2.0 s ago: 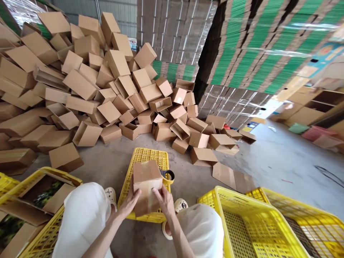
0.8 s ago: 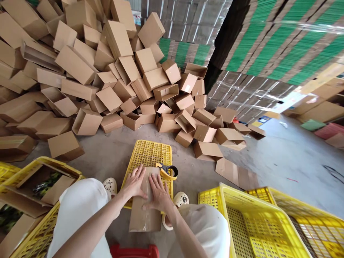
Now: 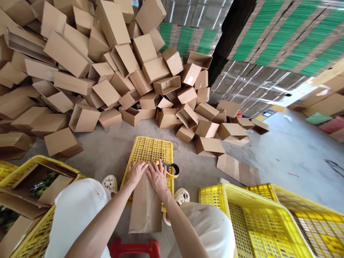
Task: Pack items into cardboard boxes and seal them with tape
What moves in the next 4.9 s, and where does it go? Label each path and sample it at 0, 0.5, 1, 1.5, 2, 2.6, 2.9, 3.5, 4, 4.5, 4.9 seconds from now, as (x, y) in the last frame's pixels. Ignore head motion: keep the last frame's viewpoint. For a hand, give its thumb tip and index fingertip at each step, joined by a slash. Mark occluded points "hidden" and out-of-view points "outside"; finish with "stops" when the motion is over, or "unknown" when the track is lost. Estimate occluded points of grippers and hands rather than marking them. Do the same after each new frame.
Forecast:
small taped cardboard box: (146, 200) (145, 198) (145, 198) (145, 197) (145, 198) (145, 196) (146, 196) (146, 187) stops
left hand: (146, 165)/(146, 166) (146, 166)/(146, 163) (143, 196)/(150, 184) (137, 215)/(145, 201) (141, 210)/(144, 190) (140, 226)/(145, 208) (142, 200)/(145, 185) (146, 169)/(150, 161) (147, 169)/(149, 159) (138, 199)/(147, 188) (133, 220)/(143, 206)
right hand: (147, 171)/(148, 163) (137, 238)/(140, 205) (139, 234)/(136, 213) (149, 211)/(143, 198) (145, 221)/(148, 200) (153, 213)/(147, 196) (150, 227)/(143, 211) (152, 168)/(151, 159) (147, 190)/(146, 178) (141, 220)/(138, 205) (144, 220)/(139, 208)

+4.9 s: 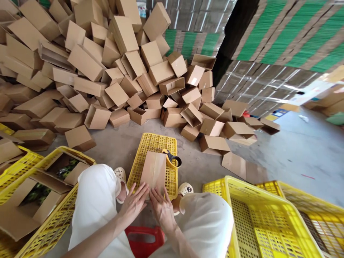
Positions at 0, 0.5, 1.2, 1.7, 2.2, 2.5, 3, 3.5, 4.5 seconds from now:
small taped cardboard box: (153, 174) (154, 172) (154, 171) (154, 173) (154, 174) (154, 172) (154, 174) (152, 182) (154, 167)
left hand: (142, 199)/(151, 188) (145, 194)/(154, 186) (150, 193)/(155, 181) (154, 169)/(157, 160) (156, 163)/(157, 152) (149, 182)/(155, 172) (142, 195)/(148, 186) (144, 182)/(145, 174) (154, 156)/(159, 146)
right hand: (152, 199)/(147, 190) (153, 180)/(151, 172) (151, 180)/(151, 172) (158, 171)/(157, 163) (159, 164)/(159, 157) (153, 188)/(158, 173) (158, 197)/(154, 188) (163, 186)/(165, 175) (161, 164)/(157, 154)

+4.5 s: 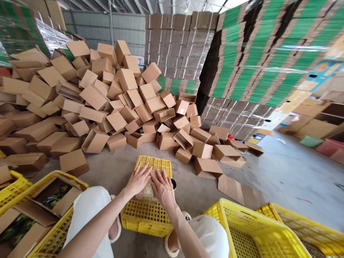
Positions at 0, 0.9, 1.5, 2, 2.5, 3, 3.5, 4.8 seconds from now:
small taped cardboard box: (147, 186) (149, 182) (149, 183) (147, 189) (145, 209) (145, 201) (144, 203) (144, 204)
left hand: (148, 176)/(152, 166) (146, 185)/(151, 180) (143, 185)/(147, 180) (142, 183)/(142, 176) (144, 191)/(146, 182) (147, 240)/(150, 217) (143, 235)/(153, 223) (143, 196)/(149, 189)
right hand: (154, 183)/(150, 173) (153, 187)/(149, 180) (157, 187)/(155, 179) (157, 182)/(156, 177) (148, 190)/(146, 183) (144, 204)/(142, 196) (141, 181)/(141, 175) (136, 211)/(141, 201)

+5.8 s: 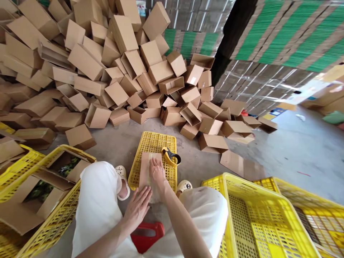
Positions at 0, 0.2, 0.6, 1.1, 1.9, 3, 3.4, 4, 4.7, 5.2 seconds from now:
small taped cardboard box: (150, 177) (151, 176) (151, 175) (151, 182) (159, 163) (158, 163) (159, 163) (159, 163) (155, 172) (149, 166)
left hand: (146, 203)/(153, 190) (146, 200)/(149, 181) (145, 198)/(148, 180) (149, 168)/(151, 161) (160, 153)/(163, 145) (153, 158)/(155, 150) (152, 158)/(155, 150) (156, 167)/(155, 151) (143, 155)/(143, 152) (130, 161)/(129, 159)
right hand: (153, 168)/(151, 160) (153, 197)/(148, 185) (157, 199)/(159, 182) (161, 171)/(159, 165) (165, 172)/(160, 163) (158, 154)/(157, 146) (156, 157)/(156, 148) (170, 171)/(169, 162) (159, 157)/(162, 148) (159, 181)/(161, 172)

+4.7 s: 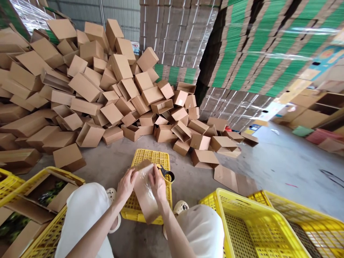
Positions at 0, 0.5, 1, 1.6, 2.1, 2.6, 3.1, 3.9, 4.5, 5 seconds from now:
small taped cardboard box: (147, 191) (141, 185) (147, 192) (146, 192) (147, 194) (146, 194) (146, 192) (147, 192) (148, 194) (146, 198)
left hand: (135, 173)/(135, 170) (121, 181)/(120, 178) (135, 203)/(134, 189) (136, 200)/(133, 184) (145, 205)/(147, 189) (130, 198)/(128, 185) (137, 197)/(139, 185) (142, 201)/(145, 189) (133, 193)/(131, 181) (128, 196)/(127, 185)
right hand: (151, 174)/(153, 165) (151, 202)/(153, 191) (164, 199)/(166, 189) (161, 198)/(161, 188) (149, 197)/(149, 188) (161, 196)/(164, 187) (161, 197)/(159, 187) (152, 199)/(149, 190) (168, 194)/(168, 187) (163, 200)/(169, 187)

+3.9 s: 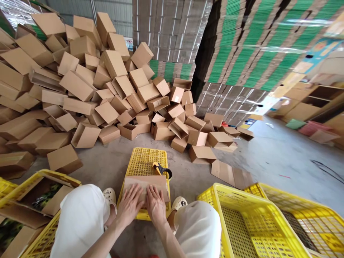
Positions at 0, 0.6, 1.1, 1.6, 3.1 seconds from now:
small taped cardboard box: (145, 190) (145, 191) (144, 196) (146, 193) (148, 197)
left hand: (140, 198)/(143, 187) (130, 191)/(128, 180) (126, 195)/(124, 183) (137, 180)/(137, 169) (148, 174)/(147, 178)
right hand: (149, 196)/(146, 187) (165, 190)/(166, 183) (160, 197)/(166, 184) (138, 206)/(136, 187) (153, 179)/(155, 178)

